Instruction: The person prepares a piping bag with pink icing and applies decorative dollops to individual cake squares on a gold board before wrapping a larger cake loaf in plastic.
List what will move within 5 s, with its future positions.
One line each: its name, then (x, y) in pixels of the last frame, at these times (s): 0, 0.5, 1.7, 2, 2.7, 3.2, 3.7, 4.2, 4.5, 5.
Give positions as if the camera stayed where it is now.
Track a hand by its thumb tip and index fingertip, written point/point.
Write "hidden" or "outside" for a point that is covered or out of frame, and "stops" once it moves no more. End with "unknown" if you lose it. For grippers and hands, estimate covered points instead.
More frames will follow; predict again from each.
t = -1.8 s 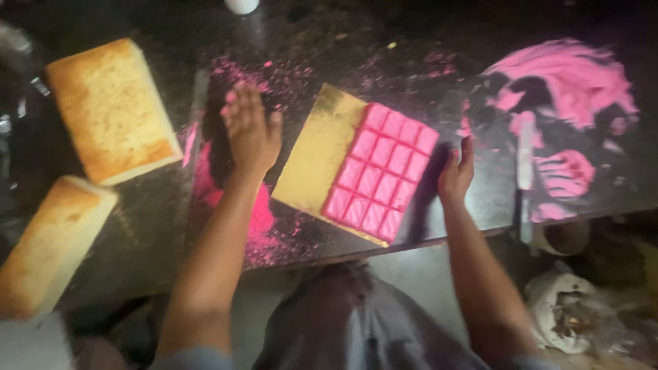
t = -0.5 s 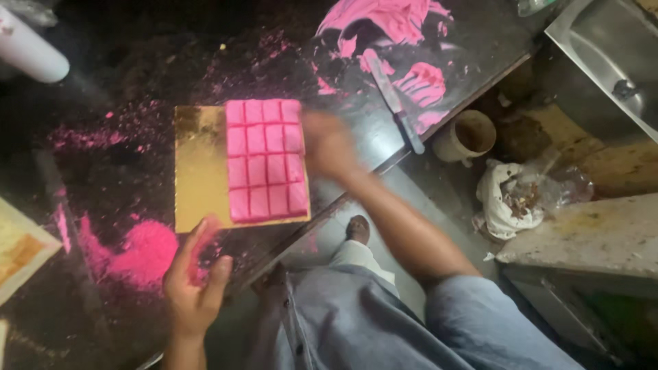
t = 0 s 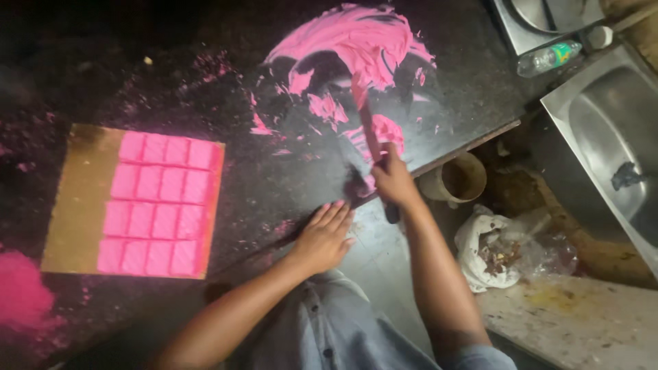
metal icing spatula with black handle: (374, 146) (427, 168) (418, 86) (412, 116) (441, 166) (395, 209) (435, 168) (383, 223) (421, 159) (425, 181)
left hand: (352, 240)/(348, 211) (302, 129)/(275, 101) (315, 170)/(281, 143) (314, 170)/(282, 144) (307, 168)/(276, 145) (296, 172)/(269, 152) (295, 172)/(269, 151) (281, 171)/(259, 151) (283, 171)/(261, 152) (289, 166)/(265, 148)
right hand: (374, 168)/(380, 151) (425, 179)/(431, 183) (412, 82)/(416, 77) (423, 121)/(420, 121) (443, 182)/(449, 181) (402, 212)/(394, 214) (438, 181)/(437, 185) (391, 223)/(385, 228) (427, 181)/(422, 170) (442, 196)/(444, 205)

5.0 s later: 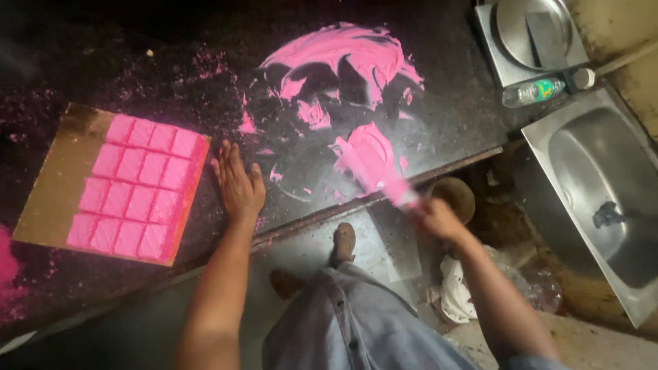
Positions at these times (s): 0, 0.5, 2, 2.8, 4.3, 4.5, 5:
metal icing spatula with black handle: (396, 191) (366, 199) (373, 199) (412, 136) hidden hidden hidden
left hand: (256, 164)/(233, 144) (259, 164)/(237, 146) (257, 167)/(234, 149) (268, 178)/(241, 159) outside outside outside
right hand: (412, 207)/(415, 217) (371, 211)/(376, 216) (389, 210)/(378, 206) (412, 151)/(413, 132) outside outside outside

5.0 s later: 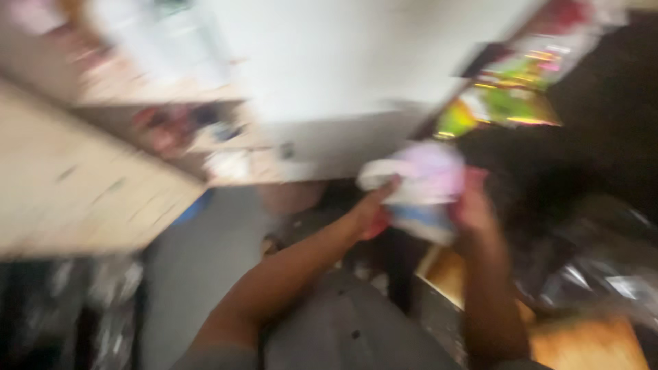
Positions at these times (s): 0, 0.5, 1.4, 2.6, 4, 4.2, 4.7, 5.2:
stained white and blue cloth: (419, 187) (422, 252) (519, 233) (481, 191) (481, 191) hidden hidden hidden
white piping paper: hidden hidden hidden outside (634, 68) (473, 142) (61, 249) outside
left hand: (396, 176)/(411, 171) (435, 255)/(445, 226) (420, 307)/(443, 285) (342, 184)/(351, 146) (356, 160)/(365, 114) (348, 197)/(335, 117) (20, 333)/outside outside
right hand: (475, 182)/(445, 169) (420, 288)/(431, 266) (513, 234)/(527, 236) outside (626, 28)/(628, 28) (427, 121)/(431, 115) (97, 252)/(86, 250) outside

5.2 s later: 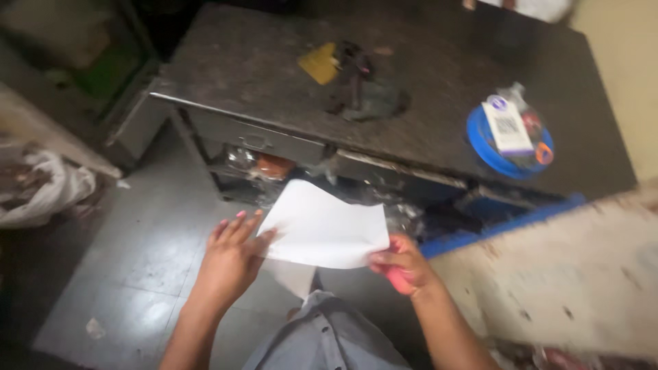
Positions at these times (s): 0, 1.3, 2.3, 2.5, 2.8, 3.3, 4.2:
white piping paper: (324, 228) outside outside outside outside outside outside
left hand: (261, 250)/(272, 231) outside outside outside outside outside unknown
right hand: (376, 254)/(369, 240) outside outside outside outside outside outside

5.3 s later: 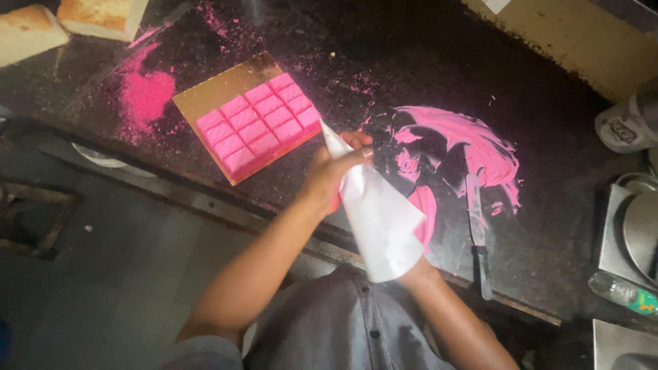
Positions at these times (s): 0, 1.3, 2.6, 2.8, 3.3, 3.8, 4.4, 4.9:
metal icing spatula with black handle: (478, 236) (478, 236) (478, 236) (478, 236) (484, 248) (431, 257) (361, 288) (270, 271)
white piping paper: (376, 214) (274, 213) (254, 163) (276, 168) (328, 223) (315, 242) (226, 218) (259, 250)
left hand: (364, 155)/(351, 140) (236, 167)/(227, 155) (238, 118)/(240, 125) (254, 123)/(259, 129) (293, 183)/(294, 187) (277, 194)/(277, 196) (176, 212)/(186, 206) (226, 219)/(226, 221)
right hand: (364, 235)/(358, 203) (488, 84)/(501, 67) (340, 216)/(346, 203) (445, 245)/(464, 231) (479, 288)/(498, 271) (412, 284)/(430, 271) (384, 319)/(375, 289) (301, 287)/(300, 265)

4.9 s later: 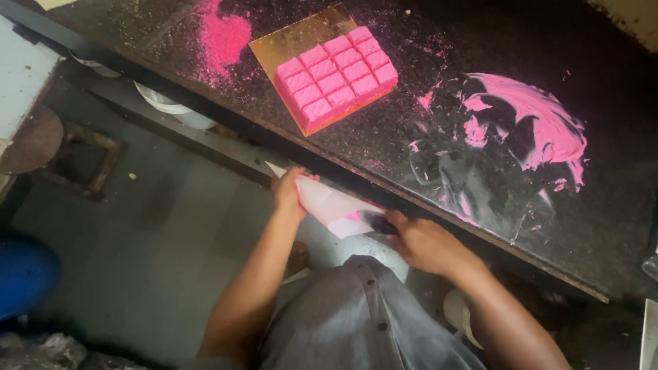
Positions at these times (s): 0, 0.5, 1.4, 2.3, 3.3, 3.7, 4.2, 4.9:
metal icing spatula with black handle: (362, 218) (360, 224) (534, 243) (511, 165) stops
white piping paper: (327, 203) (313, 163) (388, 158) (473, 234) (479, 232) (473, 221) (479, 226) (582, 235)
left hand: (299, 169)/(297, 171) (338, 214)/(328, 183) (384, 174)/(392, 165) (474, 273)/(481, 228) (490, 241)/(487, 181) (487, 205)/(484, 161) (492, 212)/(481, 181) (555, 229)/(558, 207)
right hand: (392, 238)/(389, 217) (375, 249)/(362, 235) (516, 293)/(525, 262) (443, 271)/(498, 209) (530, 218)/(520, 215) (518, 192)/(508, 186) (529, 190)/(522, 168) (627, 234)/(635, 214)

